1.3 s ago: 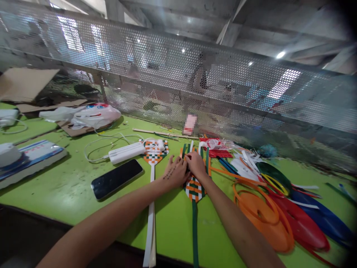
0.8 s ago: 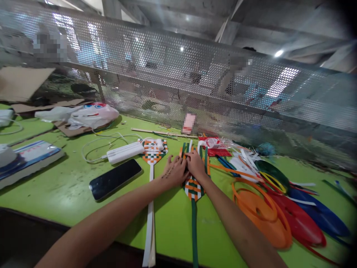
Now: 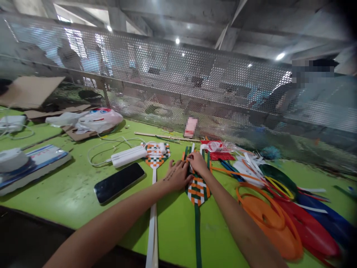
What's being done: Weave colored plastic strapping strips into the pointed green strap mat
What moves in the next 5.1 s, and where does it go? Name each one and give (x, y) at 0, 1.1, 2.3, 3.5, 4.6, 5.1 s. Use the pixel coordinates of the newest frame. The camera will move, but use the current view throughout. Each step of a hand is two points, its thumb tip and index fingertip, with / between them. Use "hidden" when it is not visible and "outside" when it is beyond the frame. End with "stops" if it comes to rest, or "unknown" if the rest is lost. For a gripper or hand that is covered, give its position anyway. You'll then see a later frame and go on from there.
right hand: (188, 158)/(188, 158) (189, 157)/(188, 158) (188, 157)/(188, 160) (213, 166)/(214, 166) (214, 170)/(218, 173) (210, 171)/(215, 172)

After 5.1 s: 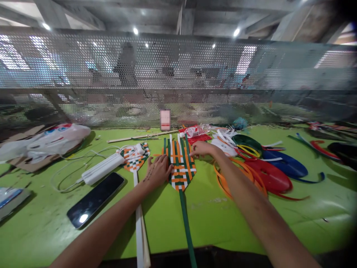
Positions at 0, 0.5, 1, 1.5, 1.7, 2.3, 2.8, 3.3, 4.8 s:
long orange strapping strip: (192, 155) (194, 158) (195, 157) (194, 156) (190, 157) (197, 159) (193, 160) (192, 163) (191, 164)
left hand: (173, 164)/(171, 159) (175, 166)/(171, 159) (159, 159)/(160, 155) (154, 157)/(159, 157) (156, 159)/(159, 158) (143, 158)/(151, 156) (166, 163)/(161, 159) (168, 170)/(161, 164) (171, 181)/(165, 168)
right hand: (190, 157)/(195, 157) (196, 156)/(197, 156) (202, 156)/(201, 152) (204, 156)/(202, 154) (191, 164)/(188, 155) (179, 198)/(170, 178) (192, 162)/(193, 155) (191, 168)/(194, 161) (192, 178)/(191, 166)

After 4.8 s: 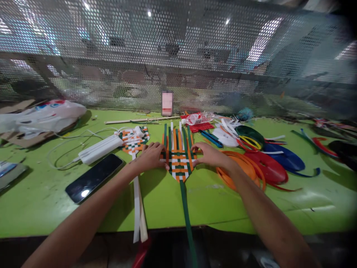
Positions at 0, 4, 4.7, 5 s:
left hand: (170, 166)/(165, 153) (177, 140)/(177, 144) (167, 167)/(162, 159) (166, 165)/(162, 160)
right hand: (191, 164)/(191, 152) (192, 166)/(192, 155) (191, 168)/(194, 161) (192, 166)/(195, 162)

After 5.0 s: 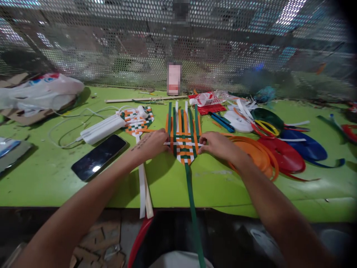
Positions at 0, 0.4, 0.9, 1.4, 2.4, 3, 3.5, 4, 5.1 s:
left hand: (171, 149)/(167, 144) (183, 153)/(177, 142) (184, 156)/(181, 144) (184, 155)/(181, 144) (178, 153)/(172, 141) (179, 151)/(171, 143) (183, 150)/(179, 139) (186, 150)/(182, 141) (173, 146)/(167, 138)
right hand: (199, 151)/(202, 147) (197, 151)/(200, 141) (197, 152)/(195, 145) (197, 152)/(193, 145) (196, 153)/(194, 143) (196, 153)/(195, 143) (196, 153)/(195, 144) (196, 153)/(195, 143) (196, 149)/(200, 141)

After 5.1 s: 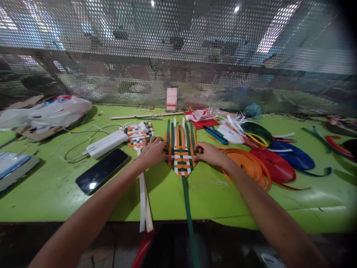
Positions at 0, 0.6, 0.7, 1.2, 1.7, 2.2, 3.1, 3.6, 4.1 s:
left hand: (172, 157)/(166, 150) (181, 161)/(175, 150) (181, 160)/(175, 150) (176, 156)/(170, 143) (173, 157)/(165, 146) (173, 156)/(164, 147) (181, 156)/(174, 146) (180, 155)/(177, 148) (180, 155)/(177, 148)
right hand: (193, 159)/(196, 152) (186, 161)/(189, 151) (186, 161)/(189, 151) (189, 156)/(192, 146) (191, 154)/(195, 147) (192, 154)/(197, 148) (187, 154)/(191, 148) stops

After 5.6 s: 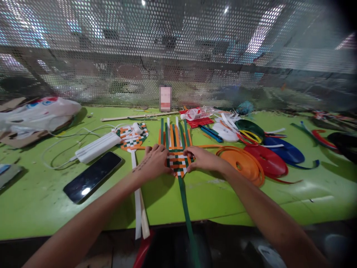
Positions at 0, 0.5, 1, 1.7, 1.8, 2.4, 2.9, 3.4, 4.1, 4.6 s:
pointed woven mat with green tail: (176, 150) (175, 149) (174, 147) (174, 146) (174, 147) (167, 148) stops
long orange strapping strip: (191, 147) (195, 148) (191, 147) (202, 146) (202, 146) (202, 146) (194, 148) (196, 149) (193, 149) (192, 149)
right hand: (187, 170)/(184, 157) (183, 160)/(185, 155) (188, 148)/(190, 148) (250, 118)/(244, 118) (252, 118)/(245, 118) (212, 133)/(210, 134) (199, 147)/(203, 147) (199, 148)/(200, 149) (198, 148)/(198, 149) (196, 148)/(196, 149)

